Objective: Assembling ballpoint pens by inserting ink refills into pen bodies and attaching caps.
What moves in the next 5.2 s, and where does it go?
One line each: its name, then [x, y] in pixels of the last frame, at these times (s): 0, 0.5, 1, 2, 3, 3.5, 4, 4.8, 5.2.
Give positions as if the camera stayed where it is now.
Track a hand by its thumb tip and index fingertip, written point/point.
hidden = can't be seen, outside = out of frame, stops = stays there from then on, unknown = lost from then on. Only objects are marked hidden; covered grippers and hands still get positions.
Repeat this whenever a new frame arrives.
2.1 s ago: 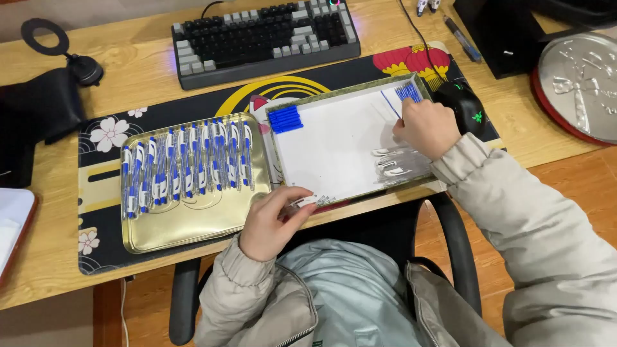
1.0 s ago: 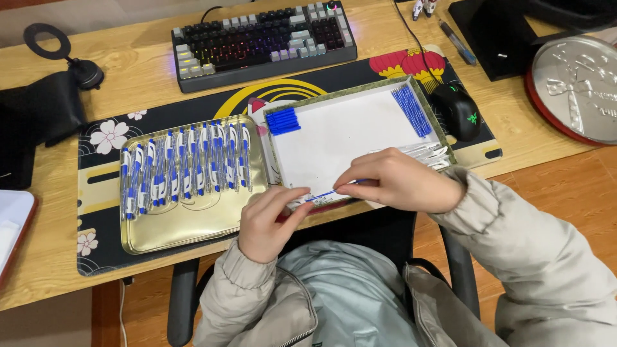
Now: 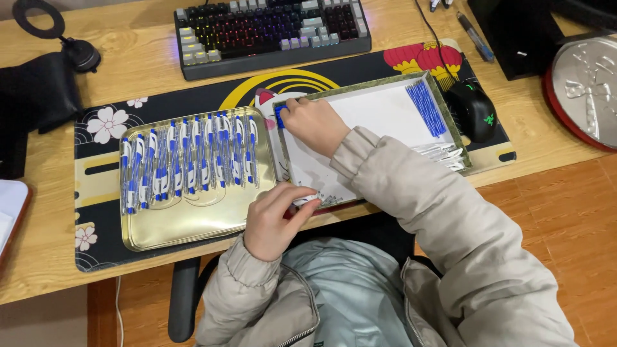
clear pen body with white clip: [303, 200] [282, 198] [334, 229] [343, 227] [298, 224] [303, 229] [303, 227] [300, 234] [301, 234]
blue pen cap: [281, 116] [309, 155] [367, 220] [363, 222] [279, 200] [283, 202] [284, 202] [274, 207] [270, 206]
left hand: [316, 201]/[316, 194] [294, 190]/[300, 182] [348, 227]/[352, 219] [357, 226]/[359, 212] [267, 190]/[284, 221] [274, 188]/[286, 221] [274, 188]/[289, 223] [261, 191]/[279, 225] [280, 197]/[278, 223]
right hand: [299, 120]/[294, 119] [308, 157]/[304, 154] [367, 222]/[359, 218] [375, 224]/[365, 217] [461, 113]/[475, 86] [467, 114]/[483, 86] [465, 112]/[477, 83] stops

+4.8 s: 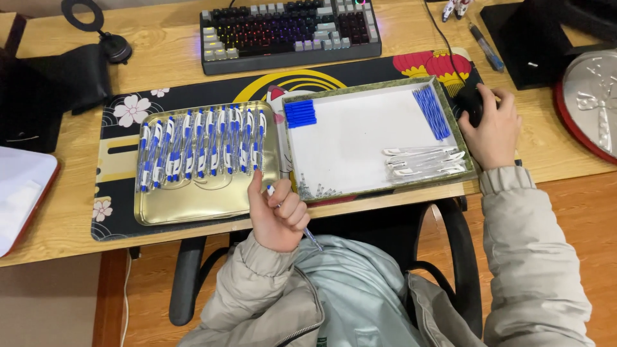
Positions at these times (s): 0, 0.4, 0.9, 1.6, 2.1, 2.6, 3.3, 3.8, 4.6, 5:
clear pen body with white clip: [292, 217] [294, 217] [290, 212] [293, 211] [300, 221] [302, 222] [306, 196] [280, 169] [226, 145] [229, 147]
blue pen cap: [270, 189] [266, 188] [262, 186] [263, 185] [275, 196] [280, 193] [291, 171] [287, 147] [229, 126] [233, 128]
left hand: [259, 173]/[273, 207] [276, 180]/[273, 205] [260, 173]/[267, 207] [261, 173]/[269, 205] [271, 179]/[279, 213] [272, 174]/[281, 211] [299, 189]/[322, 179] [278, 180]/[278, 156] [225, 159]/[225, 145] [228, 160]/[228, 147]

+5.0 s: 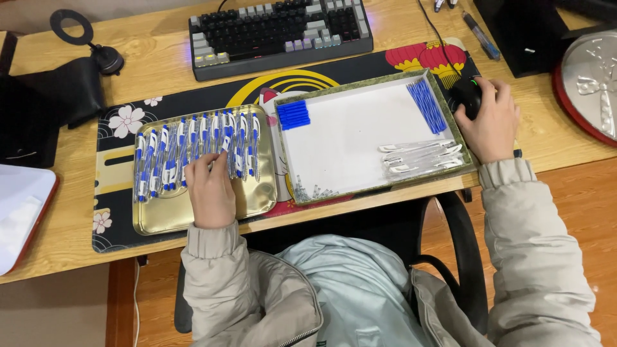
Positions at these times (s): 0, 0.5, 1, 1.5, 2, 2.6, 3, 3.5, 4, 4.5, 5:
left hand: [225, 165]/[224, 152] [232, 167]/[230, 155] [246, 170]/[232, 150] [253, 170]/[236, 152] [258, 173]/[237, 145] [257, 174]/[239, 147] [259, 174]/[241, 146] [260, 176]/[241, 147] [267, 178]/[251, 151] [275, 182]/[256, 148] [278, 182]/[257, 148]
right hand: [462, 107]/[477, 81] [463, 108]/[476, 77] [463, 106]/[476, 80] [462, 107]/[476, 80] [462, 108]/[475, 79] [462, 106]/[474, 80] [462, 106]/[475, 79] [461, 108]/[475, 81] [462, 108]/[477, 81] [474, 91]/[491, 73] [399, 150]/[397, 147]

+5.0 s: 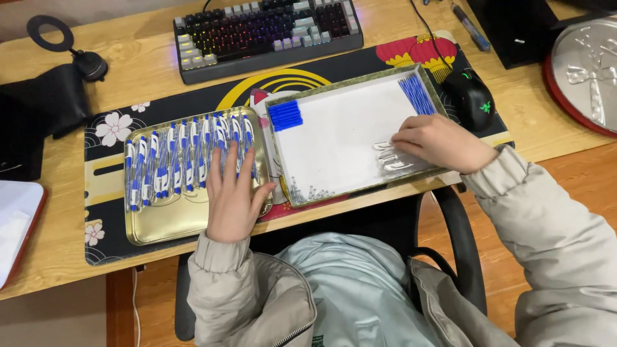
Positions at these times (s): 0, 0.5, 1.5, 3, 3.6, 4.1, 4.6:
clear pen body with white clip: [397, 145] [382, 129] [241, 207] [288, 195] [293, 198] [291, 196] [290, 194]
left hand: [274, 184]/[251, 150] [282, 182]/[271, 152] [213, 189]/[240, 193] [298, 195]/[302, 181] [305, 198]/[306, 187] [303, 196]/[307, 185] [301, 194]/[304, 184]
right hand: [396, 146]/[394, 143] [386, 133]/[380, 125] [299, 190]/[296, 181] [302, 176]/[303, 170] [309, 185]/[305, 184] [357, 129]/[365, 129] [422, 99]/[429, 97]

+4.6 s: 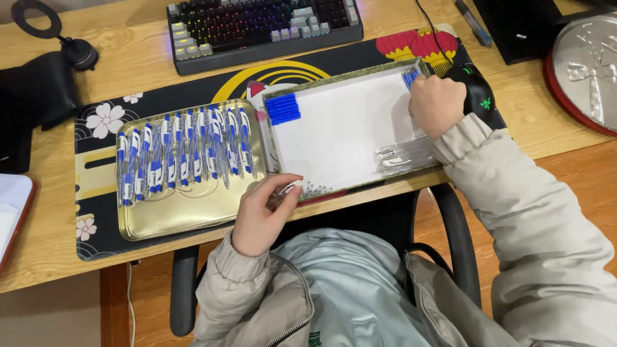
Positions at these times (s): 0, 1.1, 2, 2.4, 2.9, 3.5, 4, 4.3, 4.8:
clear pen body with white clip: [285, 190] [280, 190] [287, 199] [293, 200] [297, 195] [292, 193] [289, 191] [274, 187] [316, 217]
thin blue ink refill: hidden [395, 85] [348, 179] [349, 181] [313, 188] hidden hidden hidden hidden
blue pen cap: hidden hidden hidden hidden hidden hidden [288, 129] [302, 148] [350, 205]
left hand: [297, 190]/[300, 180] [292, 187]/[300, 177] [307, 195]/[311, 192] [311, 195]/[313, 193] [311, 193]/[313, 184] [308, 191]/[309, 184] [304, 189]/[302, 181] [286, 185]/[285, 172] [331, 215]/[335, 203]
right hand: [420, 95]/[427, 93] [403, 106]/[409, 104] [360, 179]/[356, 178] [355, 184]/[350, 182] [311, 179]/[314, 177] [295, 120]/[294, 114] [301, 128]/[299, 122] [308, 150]/[306, 147] [361, 207]/[353, 203]

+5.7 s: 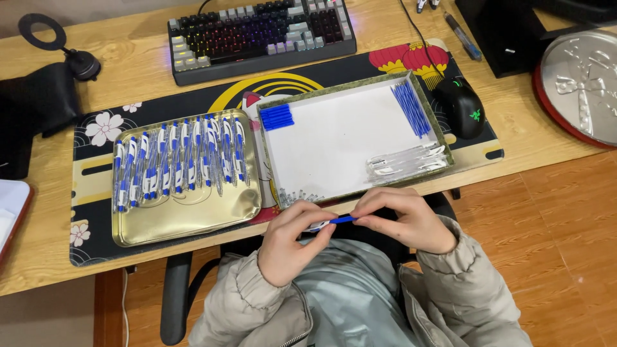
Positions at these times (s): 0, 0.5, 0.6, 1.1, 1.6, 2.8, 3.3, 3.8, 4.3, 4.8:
clear pen body with white clip: [315, 227] [315, 232] [317, 234] [317, 234] [317, 230] [296, 215] [282, 216] [276, 216] stops
blue pen cap: [343, 220] [342, 227] [343, 230] [339, 229] [335, 226] [280, 190] [269, 195] [266, 201] stops
left hand: [332, 225]/[335, 216] [335, 230]/[339, 223] [336, 234]/[339, 224] [335, 233]/[338, 221] [335, 230]/[336, 216] [290, 195]/[303, 207] [266, 187]/[279, 224] [260, 189]/[272, 225] [296, 206]/[278, 234] [298, 206]/[278, 233]
right hand: [360, 223]/[355, 216] [356, 228]/[353, 228] [359, 229]/[352, 230] [344, 232]/[344, 226] [341, 226]/[334, 224] [449, 112]/[464, 80] [448, 112]/[463, 81] [448, 112]/[462, 82] [449, 114]/[462, 82] [445, 115]/[456, 86]

